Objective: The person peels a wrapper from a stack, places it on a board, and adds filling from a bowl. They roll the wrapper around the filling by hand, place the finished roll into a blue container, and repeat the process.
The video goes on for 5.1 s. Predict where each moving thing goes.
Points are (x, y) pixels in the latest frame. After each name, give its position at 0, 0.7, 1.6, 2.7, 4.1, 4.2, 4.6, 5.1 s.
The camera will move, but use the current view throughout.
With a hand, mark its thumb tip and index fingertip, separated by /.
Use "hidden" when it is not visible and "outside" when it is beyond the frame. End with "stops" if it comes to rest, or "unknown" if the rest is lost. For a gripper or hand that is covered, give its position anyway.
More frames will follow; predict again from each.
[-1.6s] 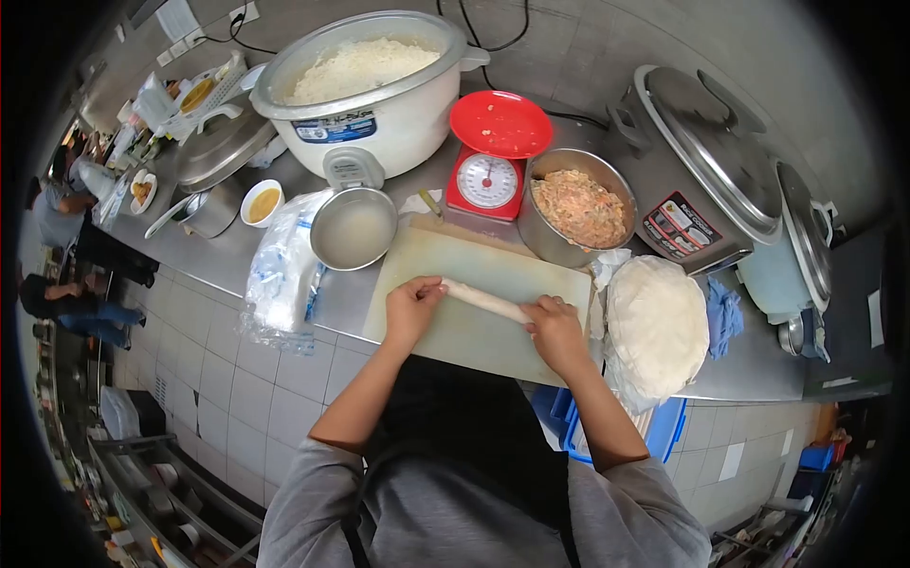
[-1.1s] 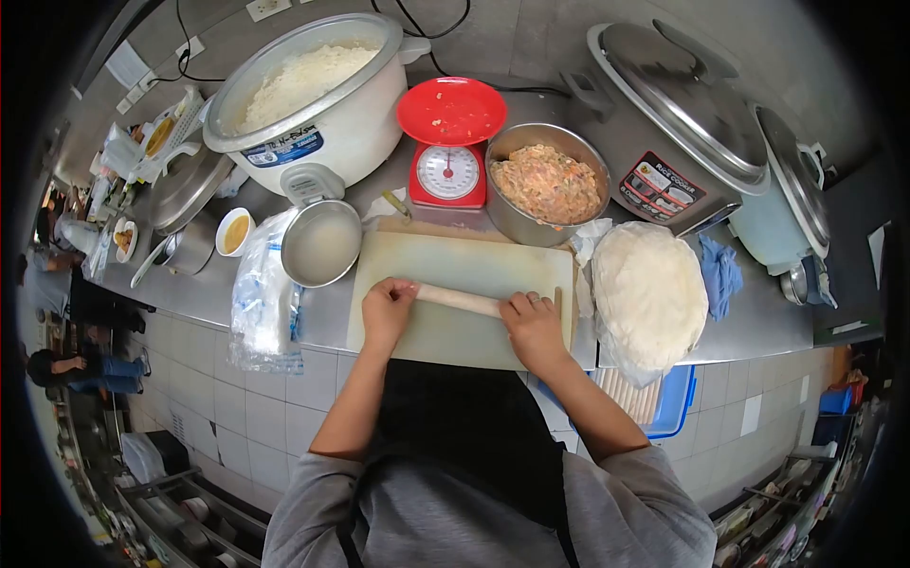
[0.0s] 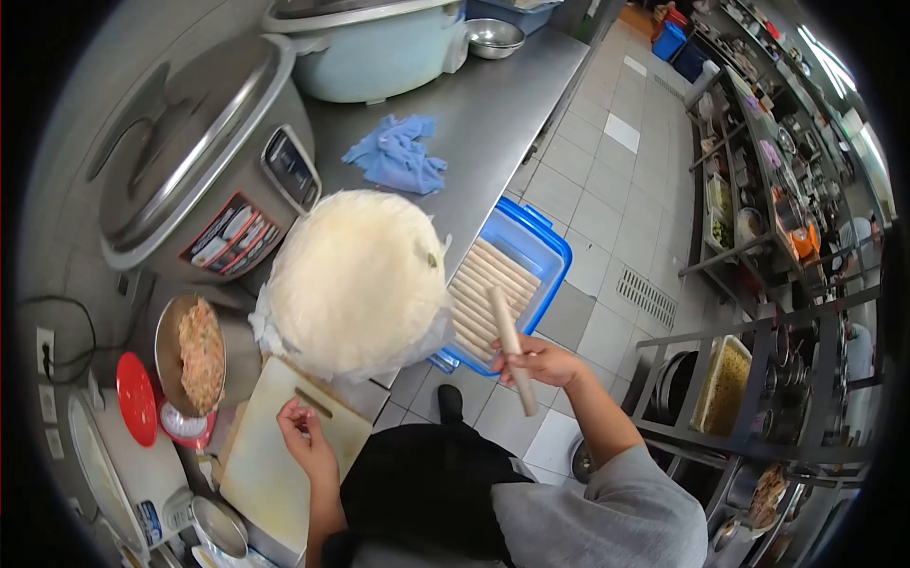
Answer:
finished spring roll: (512, 349) (513, 257) (516, 258) hidden hidden hidden hidden hidden
thin round white wrapper: (357, 280) (357, 280) (357, 280) (357, 280) (226, 455) (239, 455) (304, 467) (283, 461)
left hand: (307, 410)/(295, 398) (318, 402)/(303, 397) (318, 399)/(305, 399) (324, 404)/(305, 393) (246, 506)/(264, 474) (235, 535)/(245, 498) (289, 512)/(256, 499) (267, 507)/(248, 497)
right hand: (509, 359)/(491, 345) (508, 255)/(506, 248) (486, 246)/(489, 235) (510, 247)/(509, 232) (192, 437)/(166, 414) (225, 435)/(207, 413) (308, 427)/(284, 415) (313, 431)/(294, 425)

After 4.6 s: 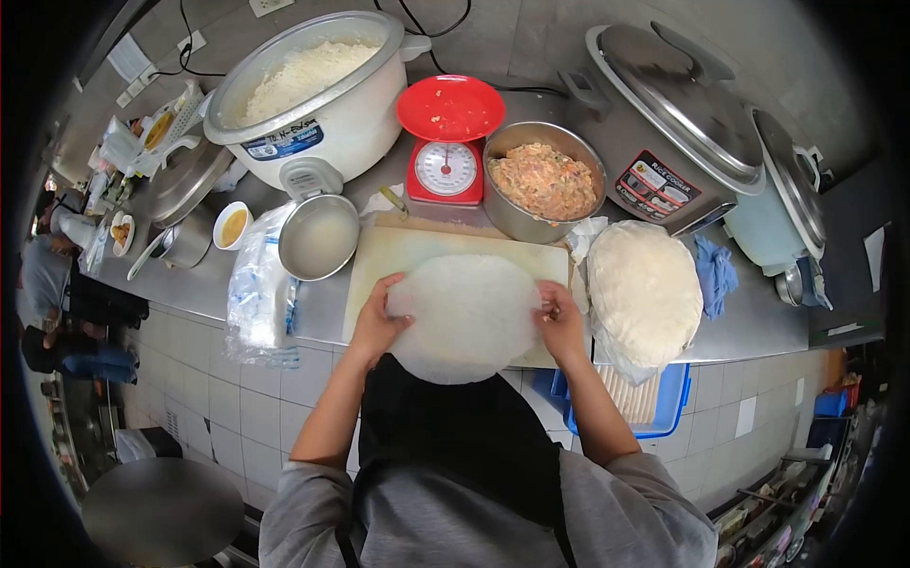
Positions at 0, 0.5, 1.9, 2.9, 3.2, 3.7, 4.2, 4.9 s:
thin round white wrapper: (464, 317) (460, 294) stops
portion of minced meat filling: hidden hidden hidden (533, 206) (528, 197) (510, 108) (451, 110) (456, 112)
left hand: (413, 321)/(404, 278) (387, 290)/(390, 265) (502, 179)/(501, 167) (499, 178)/(498, 165) (499, 178)/(498, 164) (427, 256)/(410, 228) (385, 299)/(368, 277) (386, 300)/(371, 278)
right hand: (533, 312)/(536, 285) (541, 320)/(539, 300) (521, 189)/(524, 193) (515, 195)/(514, 205) (518, 204)/(507, 202) (509, 86)/(495, 77) (460, 101)/(441, 71) (529, 195)/(514, 165)

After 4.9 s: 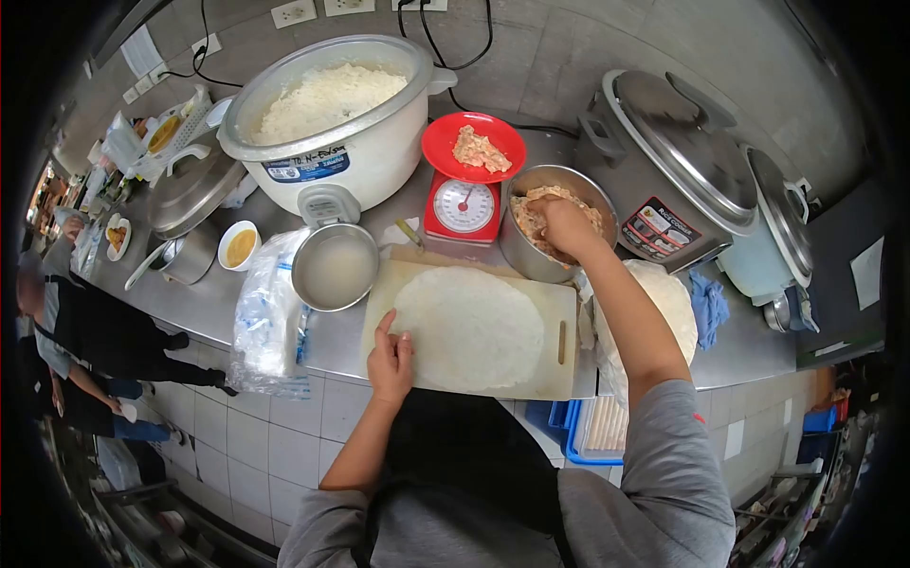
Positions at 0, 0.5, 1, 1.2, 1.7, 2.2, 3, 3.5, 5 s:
portion of minced meat filling: (479, 151) (479, 151) (479, 151) (473, 149) (486, 161) (471, 334) (497, 339) (488, 344) (498, 342)
left hand: (406, 335)/(390, 312) (404, 335)/(391, 312) (404, 336)/(391, 314) (403, 338)/(389, 315) (406, 338)/(392, 315) (478, 355)/(485, 306) (488, 355)/(508, 323) (477, 362)/(485, 326) (462, 353)/(475, 332)
right hand: (544, 236)/(530, 207) (582, 208)/(571, 208) (524, 135)/(516, 135) (476, 132)/(472, 126) (477, 179)/(472, 150) (489, 351)/(483, 330) (562, 338)/(555, 325) (558, 297)/(550, 279) (523, 357)/(526, 333)

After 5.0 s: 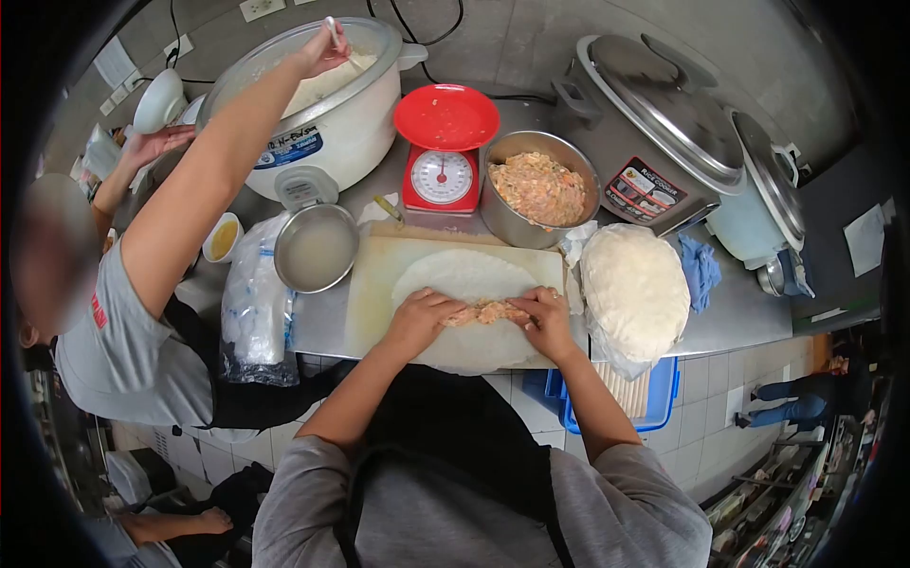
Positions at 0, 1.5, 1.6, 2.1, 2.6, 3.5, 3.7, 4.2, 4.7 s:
portion of minced meat filling: (485, 312) (485, 311) (490, 312) (485, 311) (472, 313) (461, 314) (475, 311) (491, 312) (473, 314)
left hand: (449, 325)/(460, 303) (477, 331)/(479, 299) (488, 326)/(490, 295) (484, 326)/(488, 306) (440, 329)/(447, 303) (457, 324)/(457, 308) (466, 324)/(470, 307) (495, 326)/(501, 304) (517, 329)/(523, 311)
right hand: (511, 326)/(512, 301) (511, 321)/(511, 313) (516, 322)/(519, 312) (526, 322)/(524, 306) (528, 324)/(528, 305) (477, 319)/(475, 311) (494, 320)/(492, 310) (516, 320)/(519, 306) (538, 324)/(538, 308)

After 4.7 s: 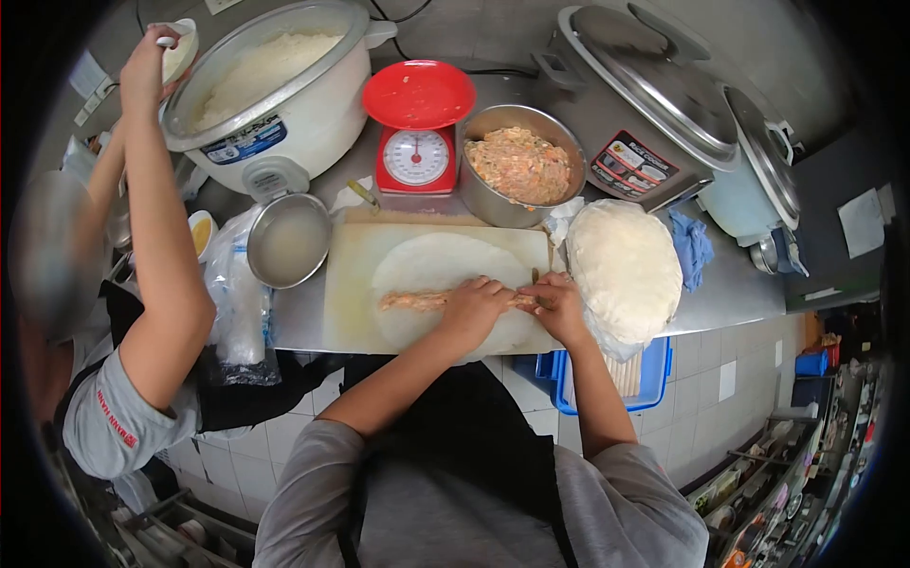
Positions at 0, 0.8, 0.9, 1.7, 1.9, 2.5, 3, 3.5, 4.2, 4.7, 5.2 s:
thin round white wrapper: (454, 295) (454, 295) (454, 295) (454, 295) (454, 295) (454, 295) (454, 295) (447, 297) (448, 277) stops
left hand: (502, 313)/(507, 295) (394, 321)/(401, 288) (392, 316)/(395, 286) (402, 306)/(403, 291) (429, 312)/(429, 291) (468, 313)/(475, 293) (403, 317)/(403, 290) (396, 326)/(394, 290) (455, 316)/(462, 289) (455, 321)/(461, 300) (428, 323)/(431, 303)
right hand: (523, 308)/(523, 291) (525, 310)/(526, 290) (526, 309)/(527, 289) (509, 307)/(509, 296) (505, 308)/(505, 294) (490, 316)/(488, 292) (526, 314)/(528, 290) (494, 358)/(484, 350) (489, 303)/(482, 290) (482, 318)/(472, 300) (449, 321)/(443, 304)

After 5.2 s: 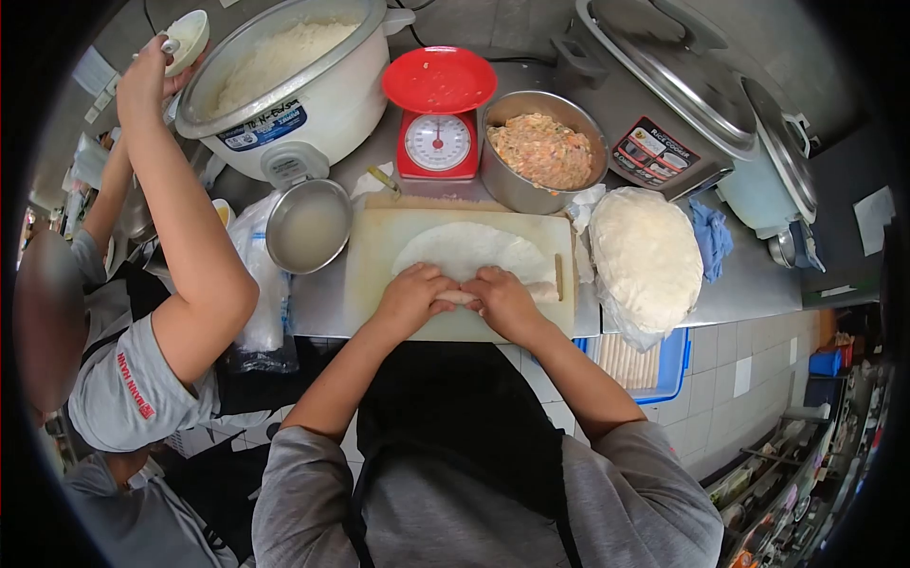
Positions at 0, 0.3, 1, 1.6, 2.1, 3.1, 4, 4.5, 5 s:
left hand: (451, 309)/(454, 288) (438, 311)/(442, 285) (432, 263)/(441, 250) (450, 259)/(462, 250) (497, 267)/(513, 258) (503, 251)/(513, 256) (499, 235)/(512, 251) (490, 299)/(509, 257) (469, 328)/(465, 307)
right hand: (471, 307)/(466, 290) (461, 308)/(452, 292) (430, 316)/(419, 297) (453, 322)/(442, 296) (526, 316)/(517, 294) (476, 324)/(470, 300) (430, 327)/(423, 300) (511, 326)/(505, 304) (489, 327)/(485, 305)

